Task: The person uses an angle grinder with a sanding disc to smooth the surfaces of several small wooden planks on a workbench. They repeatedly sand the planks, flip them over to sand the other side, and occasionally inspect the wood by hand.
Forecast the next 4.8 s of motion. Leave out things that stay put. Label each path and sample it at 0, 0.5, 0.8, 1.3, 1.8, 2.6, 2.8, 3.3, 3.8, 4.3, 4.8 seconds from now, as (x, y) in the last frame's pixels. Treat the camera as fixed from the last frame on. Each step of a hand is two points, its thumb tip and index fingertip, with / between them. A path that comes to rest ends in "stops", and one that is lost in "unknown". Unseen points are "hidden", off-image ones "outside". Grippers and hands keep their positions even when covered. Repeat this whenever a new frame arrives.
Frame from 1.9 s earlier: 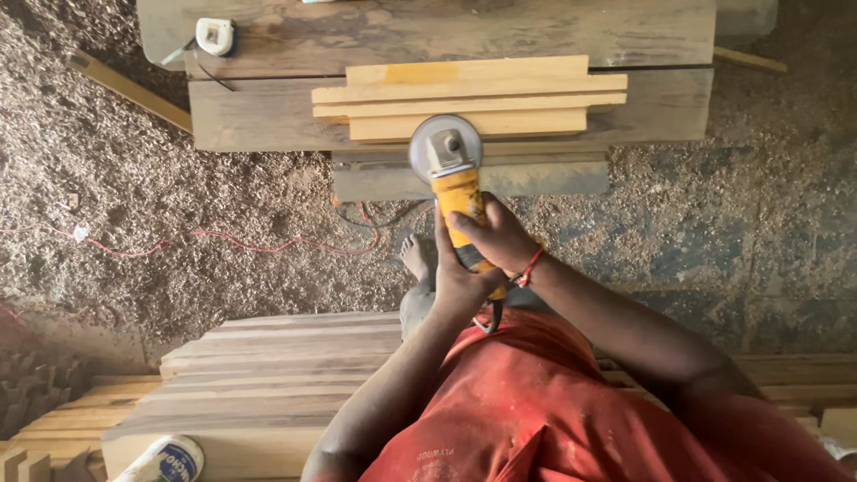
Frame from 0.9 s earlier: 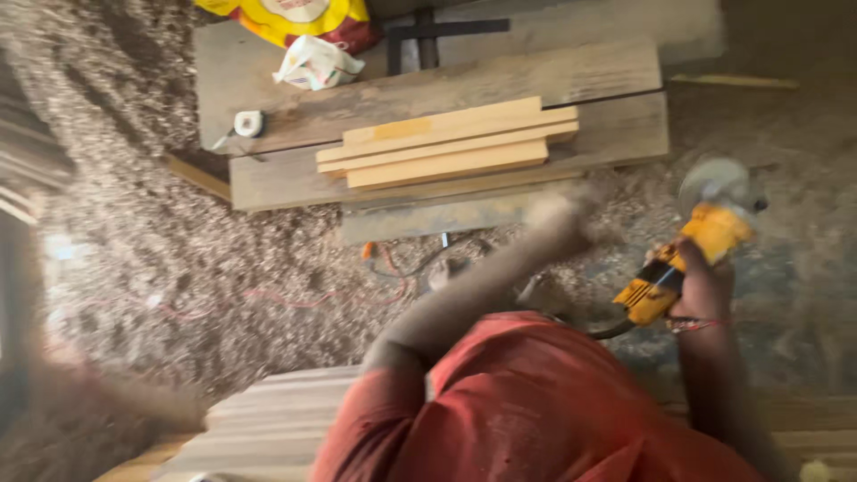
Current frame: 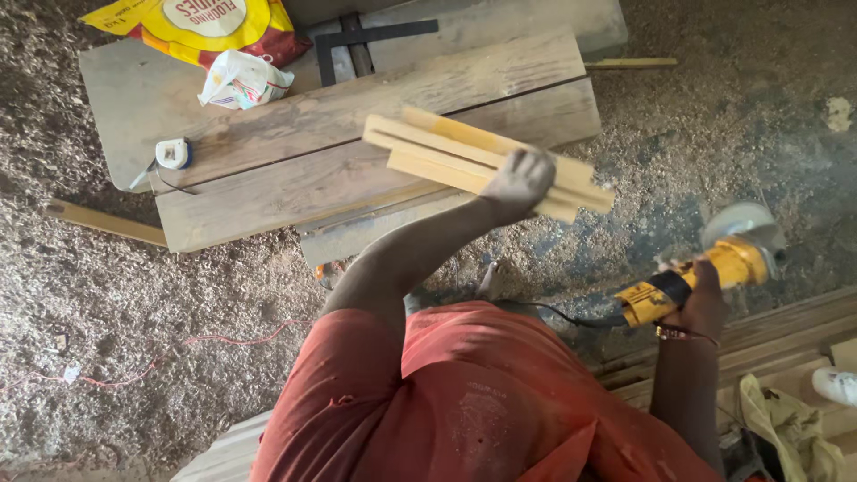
yellow angle grinder: (710, 270) (705, 287) (658, 250) (609, 210) (556, 198) (405, 217) (348, 246) (346, 243) (350, 248) (468, 211) (498, 205)
bundle of light wooden planks: (487, 165) (487, 136) (473, 111) (410, 144) (400, 146) stops
left hand: (538, 205)/(550, 160) (494, 196)/(518, 176) (445, 198)/(447, 118) (362, 204)/(386, 142) (353, 199)/(376, 139) (454, 290)/(387, 244) (415, 302)/(333, 269) (397, 305)/(333, 264) (400, 304)/(332, 260) (511, 280)/(446, 225) (541, 274)/(475, 221)
right hand: (702, 258)/(697, 261) (693, 276)/(687, 278) (646, 242)/(647, 239) (593, 214)/(598, 205) (540, 205)/(543, 200) (394, 246)/(397, 230) (343, 278)/(347, 256) (333, 270)/(337, 254) (353, 258)/(351, 260) (470, 219)/(458, 222) (500, 213)/(487, 219)

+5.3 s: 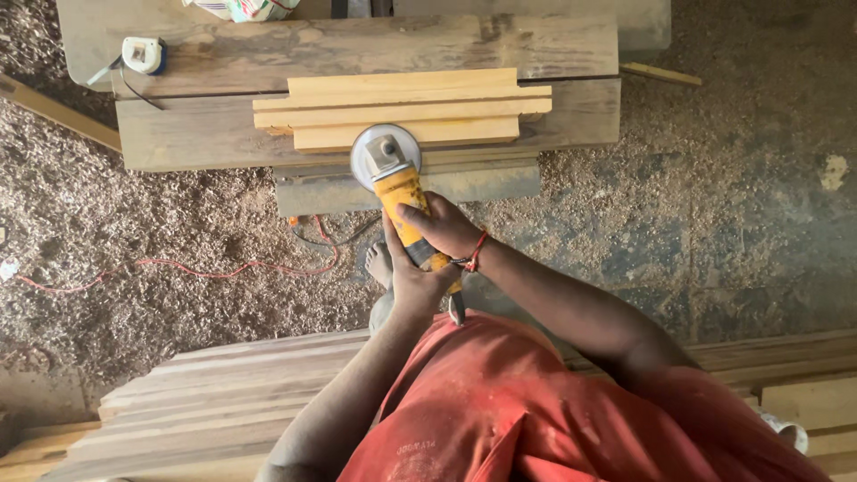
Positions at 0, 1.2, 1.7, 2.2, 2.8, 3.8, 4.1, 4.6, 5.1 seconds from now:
yellow angle grinder: (402, 201) (507, 194) (503, 195) (317, 212) (338, 203) (362, 201) (411, 199) (492, 195) (577, 192)
left hand: (456, 264)/(387, 213) (546, 271)/(479, 202) (517, 283)/(468, 205) (369, 281)/(298, 228) (386, 271)/(321, 219) (415, 263)/(342, 215) (462, 266)/(392, 214) (540, 260)/(471, 205) (590, 280)/(546, 197)
right hand: (403, 210)/(394, 212) (512, 202)/(494, 202) (503, 208)/(490, 202) (318, 226)/(318, 222) (339, 216)/(338, 212) (361, 211)/(360, 211) (411, 210)/(404, 209) (493, 204)/(479, 204) (579, 198)/(558, 196)

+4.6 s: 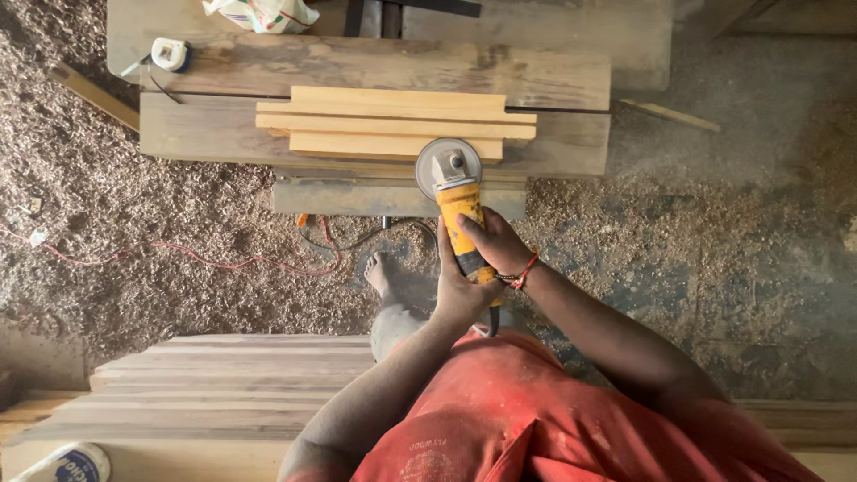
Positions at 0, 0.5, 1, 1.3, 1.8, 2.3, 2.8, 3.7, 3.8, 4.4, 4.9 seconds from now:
yellow angle grinder: (461, 210) (543, 216) (352, 161) (276, 162) (304, 165) (304, 159) (342, 163) (405, 162) (366, 158) (306, 160) (426, 167)
left hand: (499, 278)/(440, 218) (545, 302)/(512, 217) (371, 246)/(326, 175) (308, 238)/(251, 178) (324, 241)/(277, 177) (322, 234)/(278, 168) (367, 240)/(319, 172) (421, 236)/(379, 167) (394, 231)/(340, 164) (335, 228)/(286, 174) (463, 253)/(408, 177)
right hand: (460, 219)/(451, 219) (546, 223)/(529, 219) (353, 173)/(350, 173) (275, 172)/(277, 173) (310, 174)/(311, 175) (307, 171)/(308, 176) (343, 172)/(342, 174) (404, 167)/(397, 168) (368, 166)/(363, 170) (302, 169)/(304, 171) (426, 179)/(418, 174)

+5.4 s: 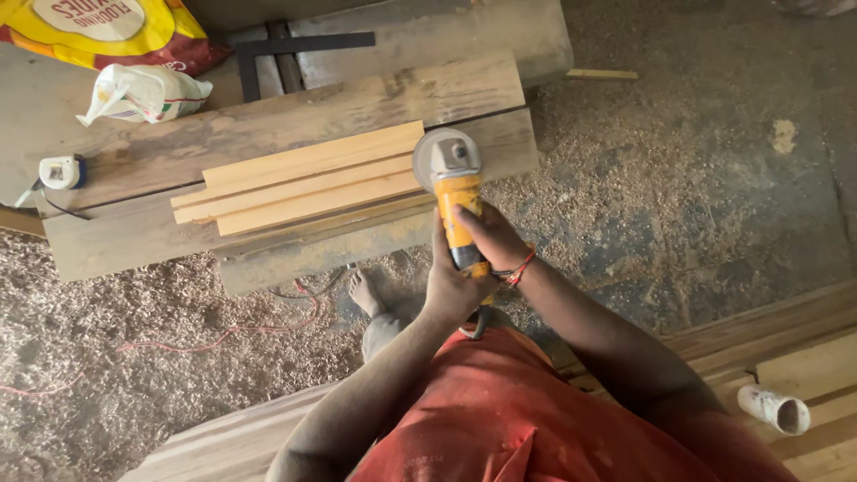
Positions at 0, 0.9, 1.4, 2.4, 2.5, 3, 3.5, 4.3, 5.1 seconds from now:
yellow angle grinder: (458, 202) (582, 257) (580, 282) (575, 272) (565, 259) (522, 261) (383, 248) (247, 294) (348, 267)
bundle of light wooden planks: (319, 178) (333, 166) (366, 199) (373, 142) (364, 150) (339, 174) stops
left hand: (495, 278)/(435, 212) (365, 206)/(338, 137) (365, 241)/(390, 163) (363, 219)/(345, 139) (345, 224)/(342, 150) (304, 229)/(320, 160) (380, 363)/(339, 277) (306, 363)/(234, 311) (401, 344)/(330, 285)
right hand: (458, 209)/(447, 207) (568, 256)/(570, 252) (571, 272)/(573, 270) (562, 264)/(567, 259) (553, 257)/(556, 251) (505, 261)/(508, 254) (370, 266)/(377, 250) (242, 307)/(251, 302) (347, 278)/(342, 272)

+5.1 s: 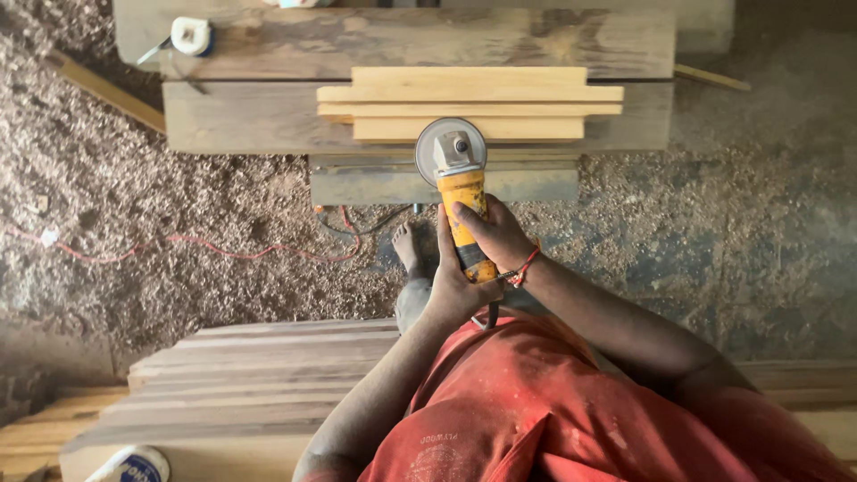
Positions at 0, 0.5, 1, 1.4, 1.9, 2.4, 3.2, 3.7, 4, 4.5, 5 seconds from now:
yellow angle grinder: (462, 197) (549, 200) (663, 217) (685, 220) (659, 244) (704, 179) (759, 33) (745, 86) (707, 158) (675, 133) (687, 109)
bundle of light wooden planks: (469, 103) (469, 103) (469, 103) (469, 103) (468, 97) (468, 48) (471, 103) (471, 112) stops
left hand: (499, 285)/(438, 210) (570, 295)/(523, 207) (617, 308)/(626, 210) (579, 281)/(618, 233) (465, 148)/(503, 66) (491, 54)/(504, 20) (497, 116)/(502, 67) (517, 115)/(527, 75) (552, 128)/(566, 86) (395, 121)/(389, 84) (393, 124)/(382, 79)
right hand: (459, 207)/(449, 201) (545, 208)/(530, 202) (646, 215)/(639, 210) (678, 216)/(663, 212) (657, 236)/(652, 232) (690, 176)/(684, 174) (751, 37)/(728, 41) (740, 92)/(723, 94) (694, 168)/(682, 167) (659, 141)/(654, 142) (676, 114)/(669, 113)

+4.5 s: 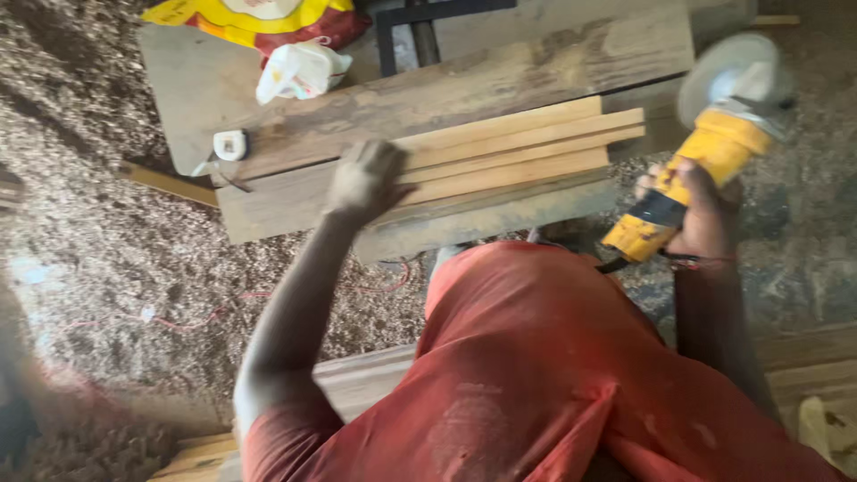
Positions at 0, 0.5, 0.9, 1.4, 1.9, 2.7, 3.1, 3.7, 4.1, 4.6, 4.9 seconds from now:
yellow angle grinder: (704, 154) (713, 125) (748, 102) (744, 89) (685, 95) (627, 53) (654, 63) (712, 203) (737, 188) (828, 240) (760, 253)
bundle of light wooden planks: (485, 153) (485, 153) (485, 153) (485, 153) (497, 158) (489, 150) (479, 143) (499, 182) (486, 175) (475, 149) (489, 121)
left hand: (415, 188)/(403, 157) (414, 191)/(397, 154) (495, 177)/(471, 138) (436, 181)/(404, 149) (384, 189)/(369, 155) (366, 184)/(368, 158) (348, 129)/(354, 121) (360, 178)/(356, 158) (405, 204)/(366, 157) (407, 204)/(352, 169) (421, 183)/(366, 145)
right hand: (688, 166)/(683, 164) (702, 134)/(694, 131) (736, 109)/(721, 109) (736, 99)/(717, 102) (687, 98)/(678, 110) (622, 58)/(620, 72) (646, 79)/(648, 79) (740, 193)/(723, 192) (732, 209)/(716, 199) (821, 261)/(786, 244) (750, 271)/(730, 256)

